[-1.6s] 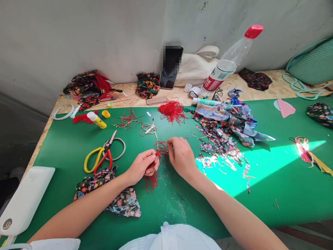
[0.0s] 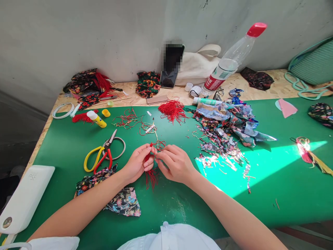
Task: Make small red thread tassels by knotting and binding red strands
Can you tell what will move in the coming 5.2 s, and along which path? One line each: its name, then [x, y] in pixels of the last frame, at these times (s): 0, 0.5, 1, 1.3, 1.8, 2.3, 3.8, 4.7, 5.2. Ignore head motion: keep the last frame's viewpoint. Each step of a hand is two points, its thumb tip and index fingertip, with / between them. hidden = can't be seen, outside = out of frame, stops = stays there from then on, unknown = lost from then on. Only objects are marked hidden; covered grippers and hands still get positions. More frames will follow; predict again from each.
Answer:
left hand: [153, 146]/[154, 151] [155, 150]/[155, 157] [156, 151]/[155, 159] [156, 150]/[156, 158] [157, 150]/[155, 157] [157, 150]/[155, 156] [159, 153]/[158, 159] [159, 153]/[157, 160] [149, 144]/[149, 150]
right hand: [158, 159]/[157, 159] [157, 153]/[155, 152] [157, 152]/[159, 156] [159, 150]/[160, 153] [157, 152]/[160, 156] [159, 153]/[160, 156] [159, 151]/[160, 155] [161, 151]/[159, 154] [156, 155]/[159, 159]

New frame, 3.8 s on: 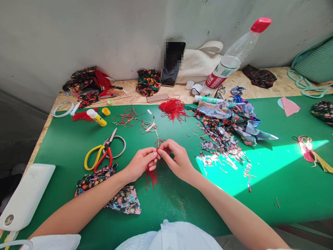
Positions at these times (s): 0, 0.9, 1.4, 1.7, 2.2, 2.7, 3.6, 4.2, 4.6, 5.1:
red thread tassel bundle: [151, 168] [151, 169] [149, 165] [149, 157] [147, 161] [147, 163] [149, 161] [150, 164] stops
left hand: [160, 151]/[158, 158] [160, 151]/[157, 158] [150, 143]/[150, 148] [143, 139]/[144, 145] [144, 140]/[144, 145] [146, 142]/[145, 148] [151, 144]/[151, 149] [153, 145]/[156, 149] [153, 146]/[156, 150] [157, 152]/[158, 159]
right hand: [159, 149]/[160, 154] [161, 150]/[159, 153] [156, 154]/[159, 158] [158, 155]/[165, 163] [150, 174]/[160, 172] [156, 160]/[159, 159] [166, 147]/[164, 150] [163, 150]/[161, 154] [161, 154]/[159, 156] [161, 149]/[157, 153]

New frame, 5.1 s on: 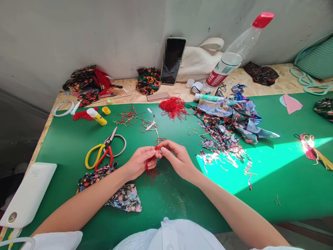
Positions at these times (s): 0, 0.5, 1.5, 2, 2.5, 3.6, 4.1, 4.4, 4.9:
red thread tassel bundle: [149, 164] [149, 164] [150, 167] [151, 168] [151, 168] [170, 155] [180, 159] [179, 158] [160, 168]
left hand: [157, 151]/[158, 157] [158, 150]/[158, 157] [159, 150]/[159, 157] [161, 152]/[156, 159] [162, 154]/[158, 161] [161, 157]/[154, 167] [164, 166]/[161, 174] [166, 170]/[167, 162] [156, 182]/[159, 148]
right hand: [161, 147]/[157, 151] [160, 147]/[161, 152] [159, 148]/[160, 153] [157, 153]/[160, 148] [161, 152]/[158, 150] [185, 148]/[184, 156] [201, 150]/[195, 157] [198, 152]/[194, 159] [167, 169]/[169, 174]

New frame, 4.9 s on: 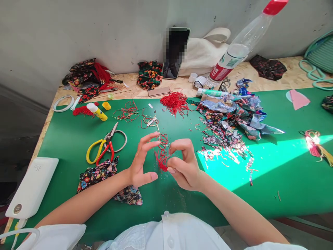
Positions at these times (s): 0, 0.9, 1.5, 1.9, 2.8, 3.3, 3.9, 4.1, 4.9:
red thread tassel bundle: [162, 163] [160, 159] [159, 159] [157, 156] [150, 156] [150, 152] [149, 151] [149, 150] [156, 155]
left hand: [157, 177]/[161, 144] [160, 153]/[157, 163] [159, 149]/[155, 158] [155, 142]/[151, 150] [154, 139]/[153, 147] [152, 139]/[152, 146] [152, 138]/[153, 146] [152, 138]/[152, 146] [158, 143]/[155, 153]
right hand: [169, 164]/[170, 169] [162, 154]/[162, 159] [163, 149]/[164, 154] [162, 140]/[163, 140] [162, 148]/[160, 150] [159, 153]/[160, 158] [156, 158]/[158, 163] [154, 161]/[157, 164] [159, 149]/[160, 151]

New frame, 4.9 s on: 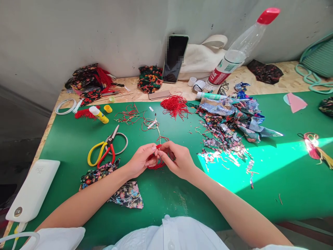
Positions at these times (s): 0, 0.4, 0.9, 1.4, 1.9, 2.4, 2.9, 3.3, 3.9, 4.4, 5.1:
red thread tassel bundle: [157, 158] [157, 158] [157, 160] [157, 160] [156, 160] [156, 160] [155, 165] [156, 165] [159, 162] [158, 159] [153, 156]
left hand: [159, 146]/[155, 155] [160, 146]/[157, 156] [161, 147]/[157, 156] [160, 147]/[159, 156] [161, 147]/[159, 157] [161, 147]/[157, 157] [161, 150]/[156, 158] [162, 152]/[156, 160] [162, 153]/[160, 163] [158, 150]/[157, 160] [154, 146]/[154, 156]
right hand: [159, 152]/[161, 153] [160, 151]/[161, 154] [161, 151]/[162, 153] [161, 149]/[163, 152] [161, 148]/[163, 151] [161, 149]/[161, 144] [162, 152]/[157, 150] [160, 153]/[161, 152] [161, 149]/[164, 160] [165, 144]/[166, 153] [166, 144]/[167, 146]

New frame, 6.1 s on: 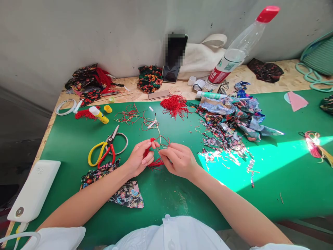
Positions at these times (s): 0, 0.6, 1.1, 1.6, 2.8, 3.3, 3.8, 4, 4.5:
red thread tassel bundle: [151, 155] [149, 154] [151, 155] [155, 156] [156, 160] [156, 161] [156, 163] stops
left hand: [152, 140]/[153, 148] [152, 142]/[154, 149] [154, 142]/[154, 150] [157, 147]/[155, 155] [161, 147]/[160, 154] [162, 147]/[159, 155] [163, 155]/[159, 160] [164, 156]/[157, 163] [164, 154]/[160, 163]
right hand: [161, 153]/[162, 157] [158, 160]/[159, 164] [155, 169]/[157, 172] [160, 147]/[159, 146] [161, 146]/[161, 150] [162, 146]/[162, 146] [162, 154]/[158, 153] [162, 155]/[164, 158] [162, 152]/[166, 159]

